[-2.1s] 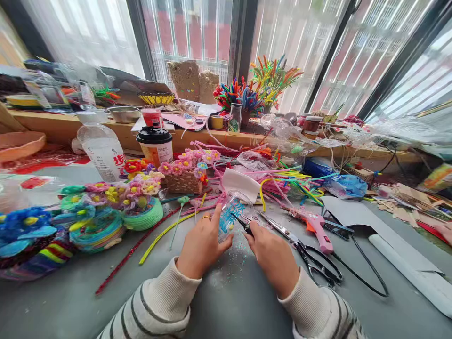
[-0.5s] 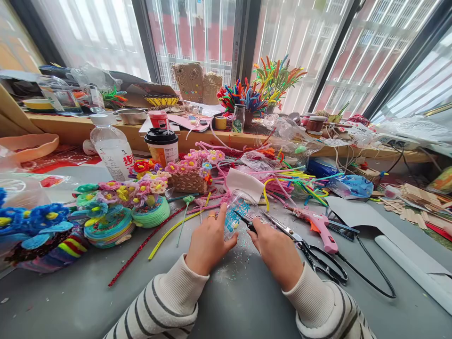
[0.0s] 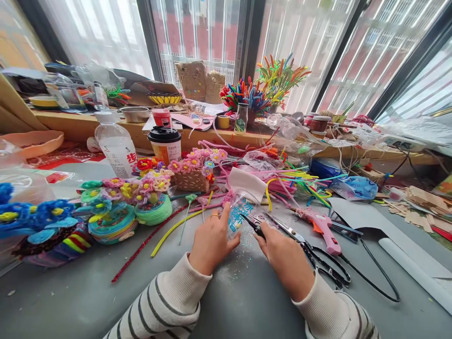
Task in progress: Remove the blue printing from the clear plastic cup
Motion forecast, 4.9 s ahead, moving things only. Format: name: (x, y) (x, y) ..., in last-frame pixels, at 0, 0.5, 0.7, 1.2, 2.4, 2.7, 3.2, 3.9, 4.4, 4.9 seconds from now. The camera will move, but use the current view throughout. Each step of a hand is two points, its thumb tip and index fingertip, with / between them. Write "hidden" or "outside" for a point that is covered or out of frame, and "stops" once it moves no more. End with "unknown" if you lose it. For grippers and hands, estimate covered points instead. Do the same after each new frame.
black utility knife: (257, 228) (252, 224) (255, 227) (255, 225) (255, 223) (255, 224) (255, 221) (254, 223) (253, 222) (250, 221)
right hand: (256, 235)/(259, 232) (254, 233)/(257, 232) (254, 234)/(258, 231) (258, 235)/(260, 232) (255, 230)/(260, 229) (254, 232)/(259, 231) (253, 227)/(257, 223) (253, 230)/(256, 226) stops

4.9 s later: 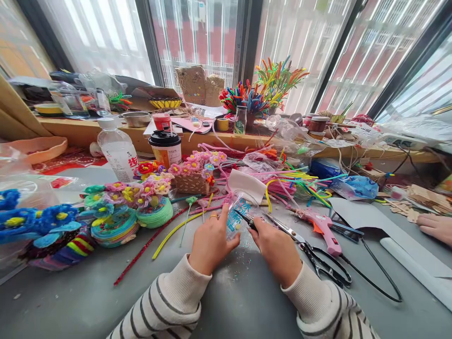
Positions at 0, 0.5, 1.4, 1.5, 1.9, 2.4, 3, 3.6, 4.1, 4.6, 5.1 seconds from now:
black utility knife: (251, 223) (255, 227) (252, 226) (257, 228) (257, 229) (254, 226) (258, 228) (257, 230) (254, 228) (254, 228) (256, 231)

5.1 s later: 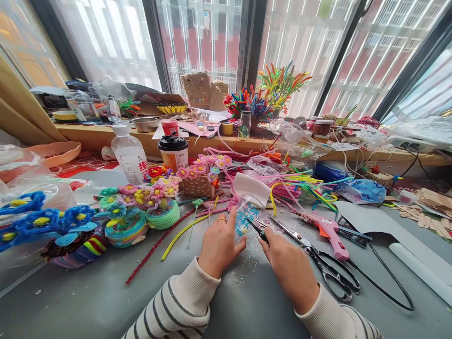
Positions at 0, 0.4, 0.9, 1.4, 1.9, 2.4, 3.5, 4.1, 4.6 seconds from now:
right hand: (261, 240)/(264, 238) (260, 239)/(263, 238) (259, 238)/(263, 238) (261, 239)/(264, 238) (260, 238)/(263, 236) (269, 236)/(273, 236) (263, 237)/(265, 233) stops

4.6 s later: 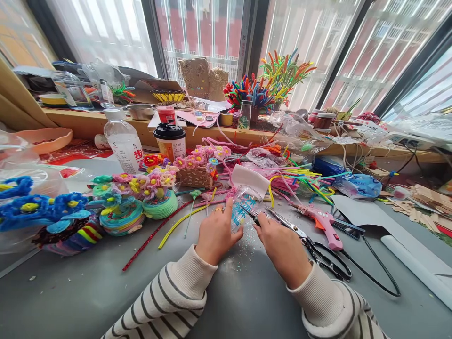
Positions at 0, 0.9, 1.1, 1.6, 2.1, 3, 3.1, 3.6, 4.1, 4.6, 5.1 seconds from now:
right hand: (259, 228)/(262, 226) (260, 229)/(264, 228) (260, 231)/(264, 229) (259, 228)/(263, 227) (260, 230)/(263, 226) (269, 231)/(269, 231) (268, 231)/(268, 230) (262, 227)/(263, 226) (259, 225)/(265, 226) (254, 222)/(259, 222) (255, 220)/(262, 220)

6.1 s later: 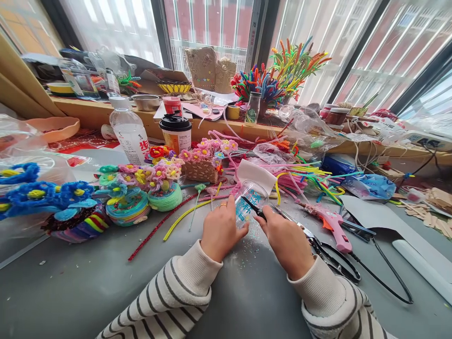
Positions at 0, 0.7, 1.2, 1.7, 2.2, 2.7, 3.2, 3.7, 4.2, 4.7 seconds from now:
black utility knife: (259, 212) (262, 218) (260, 213) (266, 220) (274, 218) (269, 217) (266, 217) (267, 219) (264, 217) (268, 221)
right hand: (259, 219)/(266, 221) (260, 223)/(266, 222) (260, 222)/(266, 222) (261, 224)/(267, 223) (271, 225)/(280, 225) (265, 225)/(273, 225) (268, 226)/(274, 226) (266, 225)/(273, 224) (264, 225)/(270, 223) (266, 227)/(273, 227)

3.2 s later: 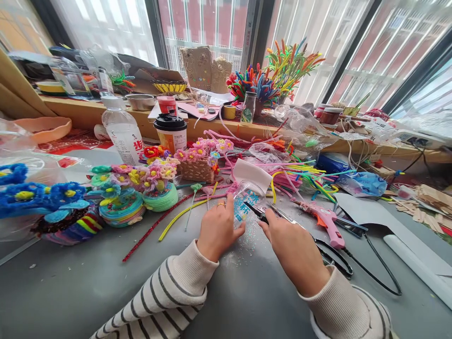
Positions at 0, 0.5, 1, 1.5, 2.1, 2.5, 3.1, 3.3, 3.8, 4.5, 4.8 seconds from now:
black utility knife: (262, 216) (263, 217) (260, 216) (264, 219) (266, 221) (266, 221) (263, 219) (259, 215) (265, 220) (267, 223) (263, 220)

